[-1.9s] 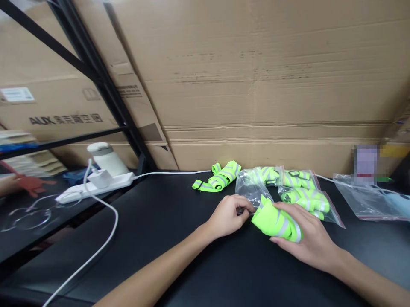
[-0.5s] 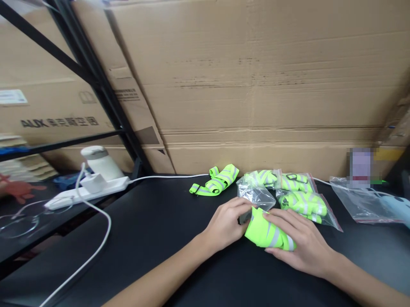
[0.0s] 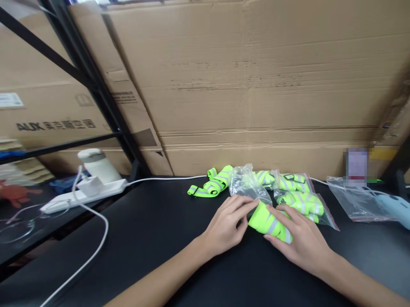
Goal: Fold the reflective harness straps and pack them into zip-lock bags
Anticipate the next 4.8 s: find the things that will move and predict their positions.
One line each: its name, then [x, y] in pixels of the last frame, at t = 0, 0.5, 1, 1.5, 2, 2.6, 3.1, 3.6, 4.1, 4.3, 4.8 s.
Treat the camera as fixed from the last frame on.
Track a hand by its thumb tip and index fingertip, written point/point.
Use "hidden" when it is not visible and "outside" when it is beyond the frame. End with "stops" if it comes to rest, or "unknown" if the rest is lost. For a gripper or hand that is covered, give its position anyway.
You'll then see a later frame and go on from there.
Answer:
clear zip-lock bag: [247, 185] [238, 189] [237, 195] [228, 205] [226, 211] [220, 215] [223, 217] [223, 218] [218, 219] [219, 223] [220, 216]
left hand: [244, 214]/[261, 202] [251, 223]/[270, 208] [254, 222]/[268, 209] [255, 228]/[264, 198] [265, 232]/[269, 201] [257, 234]/[259, 205] [261, 240]/[267, 211] [259, 244]/[268, 208] [256, 242]/[267, 207] [260, 244]/[265, 214] [258, 230]/[265, 208]
right hand: [271, 232]/[268, 208] [271, 228]/[270, 205] [271, 229]/[269, 207] [272, 229]/[267, 214] [270, 231]/[270, 217] [283, 231]/[269, 219] [278, 231]/[263, 225] [282, 231]/[266, 231] [276, 229]/[265, 224] [270, 229]/[267, 219] [269, 219]/[274, 215]

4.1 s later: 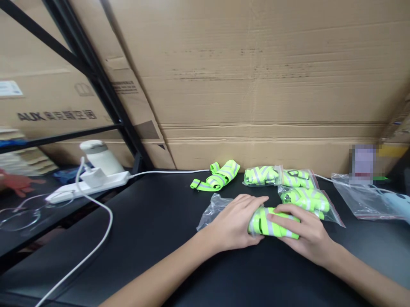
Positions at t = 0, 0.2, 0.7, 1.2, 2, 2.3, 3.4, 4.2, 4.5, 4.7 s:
folded neon reflective harness: [274, 223] [276, 220] [280, 213] [275, 216] [272, 217] [275, 214] [279, 206] [280, 212] [280, 210] [279, 208]
clear zip-lock bag: [221, 213] [223, 216] [224, 210] [225, 206] [231, 205] [235, 203] [248, 191] [249, 196] [260, 195] [258, 194]
left hand: [259, 236]/[271, 202] [264, 238]/[269, 209] [261, 224]/[269, 203] [249, 225]/[266, 193] [256, 224]/[266, 196] [260, 224]/[262, 200] [265, 215]/[255, 218] [268, 219]/[267, 225] [265, 216]/[267, 221] [267, 222]/[271, 229]
right hand: [281, 224]/[270, 219] [274, 224]/[272, 214] [274, 214]/[279, 210] [277, 208]/[281, 207] [271, 227]/[271, 204] [274, 218]/[275, 201] [285, 206]/[282, 200] [277, 212]/[282, 196] [278, 209]/[282, 199] [280, 207]/[284, 198]

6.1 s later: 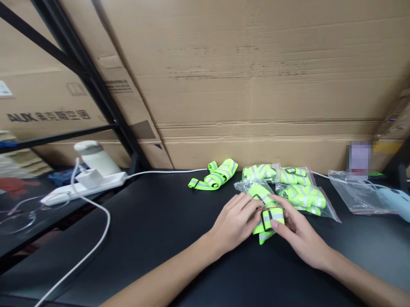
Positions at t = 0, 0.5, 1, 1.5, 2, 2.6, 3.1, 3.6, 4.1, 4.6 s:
folded neon reflective harness: [266, 211] [264, 207] [260, 203] [263, 207] [260, 213] [262, 209] [262, 201] [265, 203] [267, 205] [267, 206]
clear zip-lock bag: [258, 197] [262, 202] [262, 205] [264, 210] [262, 215] [262, 213] [263, 206] [265, 207] [267, 209] [267, 209]
left hand: [259, 210]/[263, 209] [257, 218]/[266, 214] [260, 232]/[273, 225] [264, 243]/[280, 234] [251, 205]/[254, 196] [266, 242]/[269, 229] [255, 225]/[264, 228] [256, 224]/[265, 224] [250, 231]/[256, 233] [246, 233]/[254, 227]
right hand: [270, 221]/[267, 199] [271, 213]/[274, 209] [274, 222]/[280, 218] [275, 230]/[282, 225] [277, 226]/[280, 226] [280, 231]/[279, 228] [282, 224]/[277, 222] [282, 227]/[282, 226] [285, 230]/[285, 231] [294, 230]/[286, 231]

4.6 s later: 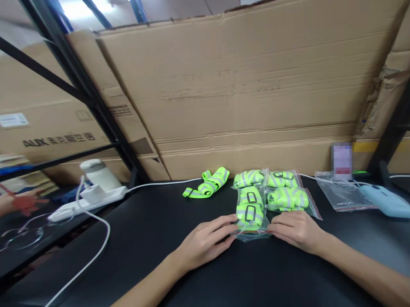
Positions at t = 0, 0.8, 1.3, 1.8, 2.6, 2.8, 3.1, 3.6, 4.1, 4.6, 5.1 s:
left hand: [231, 236]/[238, 229] [236, 226]/[241, 225] [236, 224]/[237, 224] [240, 227]/[242, 226] [239, 226]/[240, 227] [239, 224]/[239, 226] [239, 223]/[238, 227] [238, 224]/[236, 227] [239, 224]/[237, 229] [243, 224]/[244, 227] [247, 225]/[248, 226]
right hand: [275, 230]/[269, 232] [274, 216]/[269, 218] [275, 217]/[271, 220] [270, 220]/[267, 223] [268, 222]/[265, 225] [267, 222]/[264, 226] [266, 220]/[264, 224] [267, 220]/[265, 225] [266, 220]/[263, 225] [263, 221]/[260, 226] [262, 221]/[259, 224]

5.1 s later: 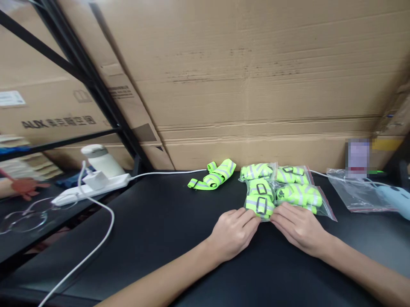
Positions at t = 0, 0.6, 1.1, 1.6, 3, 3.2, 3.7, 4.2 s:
left hand: [258, 220]/[259, 221] [263, 221]/[263, 222] [262, 220]/[264, 220] [261, 219]/[261, 221] [250, 218]/[252, 221] [259, 221]/[259, 221] [258, 221]/[252, 223] [250, 222]/[252, 224]
right hand: [275, 218]/[271, 221] [272, 218]/[268, 220] [273, 218]/[271, 221] [273, 217]/[271, 220] [280, 215]/[276, 220] [275, 216]/[271, 219] [280, 217]/[274, 220] [286, 212]/[280, 217]

